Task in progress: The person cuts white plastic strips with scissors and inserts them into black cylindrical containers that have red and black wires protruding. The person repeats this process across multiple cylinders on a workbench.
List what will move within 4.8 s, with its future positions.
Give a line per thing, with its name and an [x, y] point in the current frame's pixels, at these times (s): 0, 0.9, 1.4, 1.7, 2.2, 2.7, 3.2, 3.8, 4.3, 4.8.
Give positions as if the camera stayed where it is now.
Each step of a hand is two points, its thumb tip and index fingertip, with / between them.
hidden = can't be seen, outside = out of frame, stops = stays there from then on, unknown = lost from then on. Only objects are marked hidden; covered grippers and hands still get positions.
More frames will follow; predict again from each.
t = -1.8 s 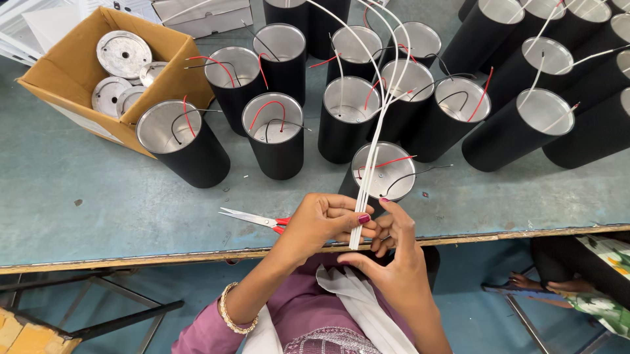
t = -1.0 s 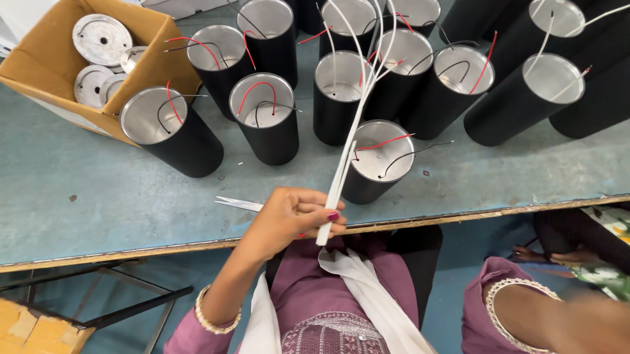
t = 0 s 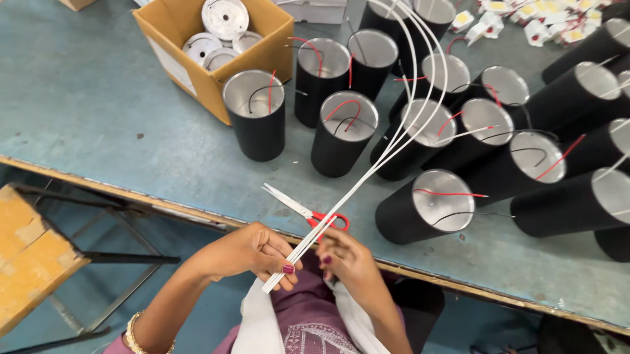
red-handled scissors: [309, 215] [309, 215] [309, 215] [322, 226] [340, 272] [278, 239] [274, 236] [275, 239] [278, 252] [308, 274]
bundle of long white strips: [386, 157] [374, 163] [380, 147] [376, 136] [380, 138] [383, 135] [385, 134] [384, 134] [384, 134] [396, 124]
left hand: [285, 265]/[298, 268] [258, 283]/[271, 285] [278, 235]/[283, 238] [257, 217]/[264, 221] [259, 214]/[264, 218] [255, 221]/[262, 225] [256, 221]/[262, 225] [255, 221]/[262, 224] [255, 225]/[260, 227] [259, 207]/[266, 211]
right hand: [322, 257]/[310, 234] [303, 231]/[300, 236] [314, 223]/[316, 220] [343, 253]/[353, 235] [352, 308]/[347, 301] [284, 270]/[280, 267] [284, 265]/[281, 267] [286, 272]/[289, 274] [293, 283]/[296, 288] [335, 310]/[331, 310]

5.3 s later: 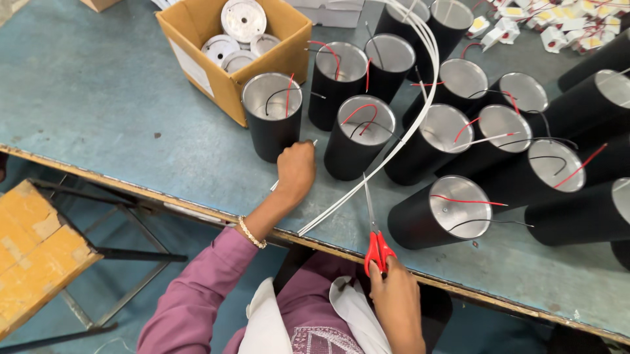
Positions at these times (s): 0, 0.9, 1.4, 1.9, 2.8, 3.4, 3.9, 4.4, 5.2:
red-handled scissors: [373, 228] [374, 229] [374, 229] [374, 229] [374, 229] [374, 229] [374, 229] [374, 229] [385, 222]
bundle of long white strips: [415, 124] [413, 128] [413, 129] [419, 132] [416, 130] [418, 130] [410, 135] [406, 138] [394, 143]
short white strip: hidden [310, 209] [317, 212] [337, 209] [341, 209] [344, 208] [321, 231] [310, 237] [287, 235]
left hand: [309, 151]/[309, 153] [329, 189]/[334, 191] [337, 196]/[342, 195] [325, 227]/[327, 221] [329, 227]/[333, 229] [330, 229]/[334, 229] [306, 249]/[311, 249] [293, 257]/[297, 256] [312, 220]/[313, 223]
right hand: [372, 264]/[381, 268] [336, 207]/[329, 206] [334, 205]/[326, 204] [345, 204]/[340, 203] [312, 248]/[342, 198] [311, 247]/[347, 200] [342, 213]/[333, 210] [340, 207]/[333, 208] [371, 261]/[384, 254]

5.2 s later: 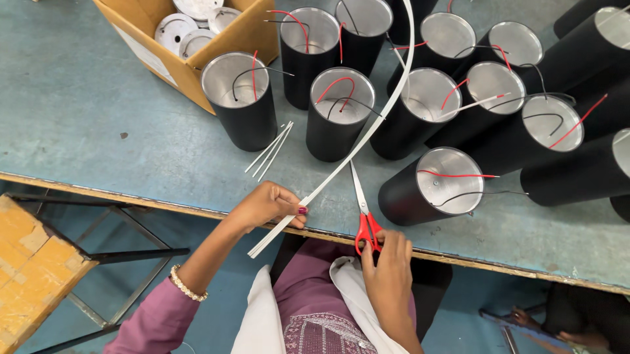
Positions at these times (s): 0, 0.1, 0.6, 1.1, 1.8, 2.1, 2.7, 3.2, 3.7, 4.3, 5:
red-handled scissors: [364, 211] [373, 216] [365, 263] [307, 241] [302, 239] [303, 239] [305, 238] [311, 243] [345, 292] [375, 224] [365, 204]
bundle of long white strips: [379, 120] [380, 121] [381, 126] [386, 120] [384, 119] [384, 119] [384, 119] [394, 105] stops
bunch of short white strips: hidden hidden hidden hidden hidden hidden hidden [259, 228] [271, 149] [282, 146] [271, 158]
short white strip: [278, 228] [275, 227] [269, 227] [263, 229] [262, 228] [262, 228] [261, 227] [261, 227] hidden hidden hidden
left hand: [302, 210]/[303, 213] [295, 211]/[299, 213] [291, 215]/[297, 217] [286, 220]/[291, 224] [282, 218]/[291, 222] [283, 219]/[291, 222] [282, 216]/[289, 221] [281, 218]/[287, 222] [292, 137]/[287, 139] [289, 164]/[282, 160] [308, 169]/[307, 171]
right hand: [366, 245]/[378, 236] [374, 252]/[389, 243] [371, 298]/[367, 291] [325, 278]/[315, 270] [320, 267]/[315, 268] [321, 268]/[316, 268] [325, 264]/[324, 271] [329, 272]/[327, 276] [373, 320]/[372, 322] [377, 250]/[396, 246] [344, 194]/[337, 184]

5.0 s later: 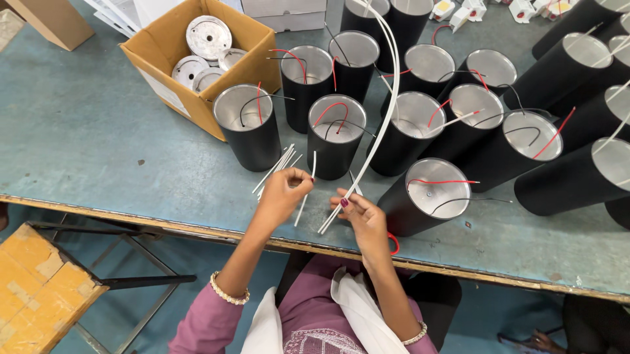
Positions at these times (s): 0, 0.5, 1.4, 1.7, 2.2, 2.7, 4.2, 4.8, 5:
red-handled scissors: [358, 193] [358, 193] [358, 193] [358, 193] [358, 193] [358, 193] [359, 219] [316, 276] [308, 255]
bundle of long white strips: [388, 116] [385, 124] [380, 116] [378, 117] [383, 114] [383, 113] [382, 130] stops
short white strip: [308, 189] [334, 211] [340, 199] [337, 205] [341, 204] [342, 204] [279, 237] [268, 238] [270, 238]
left hand: [310, 181]/[310, 183] [334, 205]/[337, 205] [346, 197]/[352, 188] [342, 204]/[348, 196] [343, 211]/[351, 202] [343, 209]/[351, 200] [296, 222]/[307, 223] [290, 228]/[298, 229] [291, 229]/[298, 231]
right hand: [344, 202]/[338, 194] [337, 219]/[329, 218] [343, 206]/[341, 198] [337, 217]/[336, 208] [338, 223]/[338, 217] [338, 223]/[339, 217] [380, 259]/[394, 250] [333, 317]/[323, 309] [336, 296]/[324, 290]

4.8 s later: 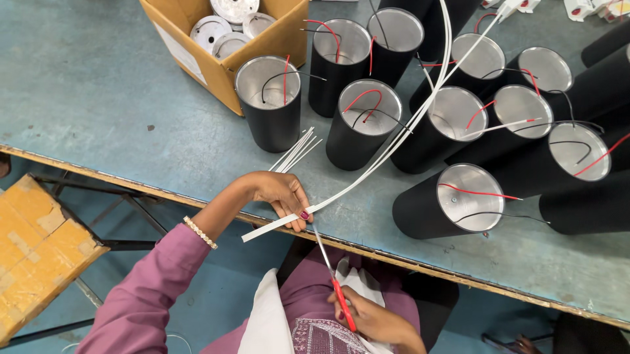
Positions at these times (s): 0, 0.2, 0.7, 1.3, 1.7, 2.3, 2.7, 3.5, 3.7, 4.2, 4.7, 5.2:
red-handled scissors: [334, 278] [330, 254] [323, 239] [324, 239] [323, 237] [324, 238] [325, 242] [366, 285] [402, 257] [390, 217] [406, 234] [406, 234]
bundle of long white strips: [408, 130] [411, 128] [409, 128] [410, 126] [410, 125] [410, 125] [409, 126] [420, 106] stops
bunch of short white strips: hidden hidden hidden hidden hidden hidden hidden [283, 215] [284, 179] [292, 155] [299, 158] [311, 164]
short white strip: hidden hidden hidden hidden hidden hidden hidden hidden hidden hidden [320, 132] [466, 258]
left hand: [302, 216]/[309, 218] [303, 218]/[309, 220] [304, 219]/[309, 220] [304, 218]/[309, 220] [303, 217]/[309, 219] [303, 216]/[309, 219] [303, 217]/[309, 219] [301, 198]/[311, 201] [300, 158]/[299, 155] [304, 143]/[306, 138] [318, 133]/[320, 127] [475, 211]/[487, 188]
right hand: [335, 311]/[325, 301] [340, 291]/[328, 283] [332, 273]/[325, 273] [328, 271]/[326, 274] [328, 269]/[327, 274] [333, 271]/[327, 276] [333, 274]/[332, 280] [376, 320]/[371, 319] [402, 292]/[410, 305] [388, 241]/[394, 247] [397, 242]/[401, 235] [441, 270]/[425, 258]

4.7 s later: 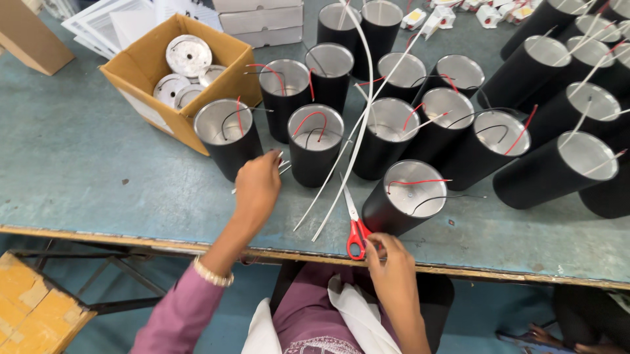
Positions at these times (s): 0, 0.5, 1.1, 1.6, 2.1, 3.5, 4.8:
short white strip: [280, 156] [425, 243] [538, 152] [523, 149] [458, 151] [399, 161] [403, 161]
left hand: [277, 157]/[279, 152] [409, 197]/[415, 177] [426, 169]/[432, 163] [426, 171]/[432, 164] [401, 187]/[400, 181] [290, 179]/[287, 178] [459, 205]/[454, 179]
right hand: [367, 243]/[371, 236] [404, 259]/[390, 252] [480, 163]/[482, 151] [469, 160]/[470, 152] [436, 172]/[432, 165] [397, 189]/[394, 186] [521, 195]/[502, 192]

